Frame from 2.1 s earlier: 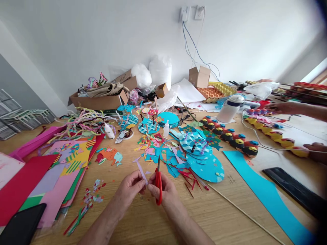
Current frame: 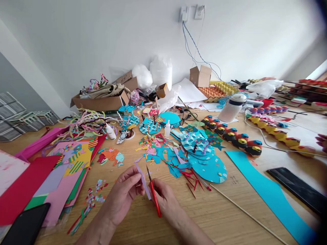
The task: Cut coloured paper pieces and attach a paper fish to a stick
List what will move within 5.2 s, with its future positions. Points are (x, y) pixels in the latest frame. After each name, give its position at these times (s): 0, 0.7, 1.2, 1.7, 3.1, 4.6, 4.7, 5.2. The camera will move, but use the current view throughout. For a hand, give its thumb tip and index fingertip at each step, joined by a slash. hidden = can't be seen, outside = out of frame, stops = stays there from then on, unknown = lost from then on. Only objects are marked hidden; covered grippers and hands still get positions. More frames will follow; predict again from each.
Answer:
red-handled scissors: (152, 186) (154, 193) (154, 193) (154, 196) (161, 179) stops
long lilac paper strip: (144, 181) (145, 177) (146, 178) (146, 179) (151, 188) (147, 171) stops
left hand: (143, 175)/(142, 179) (146, 173)/(145, 180) (147, 174)/(145, 180) (146, 175)/(145, 181) (146, 193)/(154, 192) (149, 178)/(148, 184) (150, 177)/(148, 183) (154, 177)/(151, 183)
right hand: (146, 186)/(152, 197) (146, 190)/(148, 203) (145, 191)/(150, 204) (146, 188)/(149, 202) (157, 180)/(154, 186) (151, 185)/(154, 183) (149, 186)/(153, 185) (149, 188)/(152, 186)

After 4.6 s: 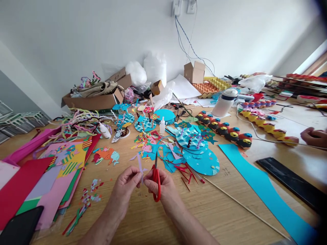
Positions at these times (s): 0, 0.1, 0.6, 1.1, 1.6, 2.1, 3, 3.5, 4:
red-handled scissors: (156, 175) (155, 174) (154, 175) (156, 175) (150, 180) (147, 186) (146, 185) (146, 185) (148, 184)
long lilac paper strip: (141, 168) (141, 168) (142, 169) (142, 168) (135, 166) (135, 164) (135, 164) (137, 165) (134, 166)
left hand: (143, 174)/(142, 180) (144, 173)/(143, 180) (148, 173)/(145, 179) (145, 174)/(146, 180) (138, 171)/(138, 177) (139, 168)/(138, 175) (141, 168)/(141, 174) (142, 170)/(143, 176) (139, 170)/(139, 176)
right hand: (144, 181)/(148, 178) (143, 182)/(147, 181) (143, 184)/(147, 182) (144, 183)/(149, 182) (144, 180)/(144, 189) (143, 186)/(143, 198) (143, 185)/(148, 197) (142, 185)/(147, 197) (143, 181)/(145, 194)

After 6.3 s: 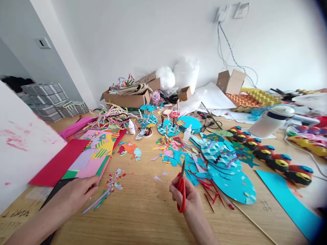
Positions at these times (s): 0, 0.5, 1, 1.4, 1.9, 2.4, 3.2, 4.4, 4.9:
red-handled scissors: (182, 184) (175, 180) (177, 174) (180, 174) (174, 177) (174, 179) (189, 170) (175, 178) (172, 180)
small tapered lilac paper scrap: (155, 159) (155, 159) (155, 157) (155, 156) (158, 159) (158, 167) (167, 171) (157, 161) (159, 164)
left hand: (99, 186)/(97, 192) (151, 161)/(154, 161) (152, 157)/(157, 158) (157, 156)/(156, 159) (164, 160)/(159, 165) (165, 167)/(160, 170) (173, 174)/(169, 176) (164, 161)/(161, 166) (166, 164)/(163, 168)
right hand: (169, 186)/(173, 187) (169, 187)/(171, 189) (172, 178)/(173, 181) (173, 178)/(175, 179) (172, 180)/(175, 189) (172, 180)/(174, 190) (178, 174)/(181, 172) (172, 178)/(176, 188) (170, 180)/(174, 192)

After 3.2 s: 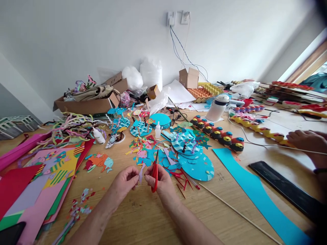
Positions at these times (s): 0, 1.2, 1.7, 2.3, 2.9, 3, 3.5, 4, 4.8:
red-handled scissors: (155, 169) (144, 181) (142, 183) (147, 179) (155, 170) (155, 170) (151, 173) (152, 173) (145, 181)
small tapered lilac paper scrap: (141, 174) (127, 167) (131, 169) (132, 173) (141, 175) (141, 174) (140, 180) (141, 180) (130, 175)
left hand: (142, 177)/(139, 180) (129, 167)/(127, 173) (133, 169)/(131, 175) (133, 173)/(131, 177) (142, 179)/(142, 175) (143, 178)/(143, 178) (142, 181)/(140, 185) (142, 179)/(141, 184) (133, 174)/(131, 177)
right hand: (145, 176)/(149, 173) (141, 182)/(146, 190) (140, 185)/(144, 195) (140, 183)/(144, 187) (145, 176)/(149, 173) (145, 176)/(149, 173) (141, 182)/(146, 176) (141, 182)/(146, 177) (142, 182)/(146, 190)

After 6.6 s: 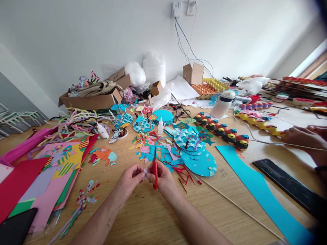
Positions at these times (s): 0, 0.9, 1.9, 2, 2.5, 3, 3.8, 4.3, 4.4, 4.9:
red-handled scissors: (155, 167) (155, 167) (145, 178) stops
small tapered lilac paper scrap: (145, 172) (141, 169) (130, 160) (130, 160) (133, 161) (134, 162) (134, 162) (135, 164) stops
left hand: (148, 173)/(145, 175) (143, 168)/(142, 171) (132, 162)/(133, 164) (133, 162)/(134, 165) (137, 163)/(137, 166) (137, 163)/(137, 166) (136, 163)/(137, 166) (138, 164)/(138, 169) stops
right hand: (144, 174)/(150, 170) (144, 175)/(150, 170) (141, 180)/(147, 188) stops

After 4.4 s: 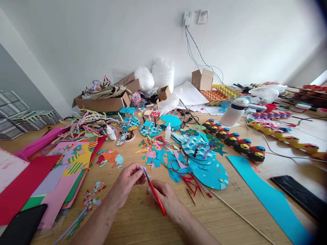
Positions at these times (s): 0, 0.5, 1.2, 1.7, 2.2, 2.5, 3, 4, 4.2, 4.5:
red-handled scissors: (151, 185) (151, 186) (151, 186) (161, 176) (161, 176) (151, 185) stops
small tapered lilac paper scrap: (143, 169) (143, 171) (143, 173) (149, 178) (150, 178) (145, 173) (144, 173) (145, 174) (140, 174) (88, 197)
left hand: (146, 170)/(145, 175) (145, 171)/(145, 176) (145, 173)/(145, 178) (153, 179)/(150, 183) (152, 177)/(151, 182) (145, 171)/(145, 175) (146, 172)/(146, 177) (147, 173)/(146, 178) (142, 172)/(141, 178) (91, 196)/(87, 202)
right hand: (148, 187)/(154, 198) (149, 187)/(154, 197) (147, 187)/(154, 198) (150, 184)/(155, 180) (150, 184)/(155, 179) (148, 185)/(151, 195) (148, 186)/(149, 197) (147, 186)/(152, 198) (149, 182)/(151, 194) (147, 185)/(149, 195)

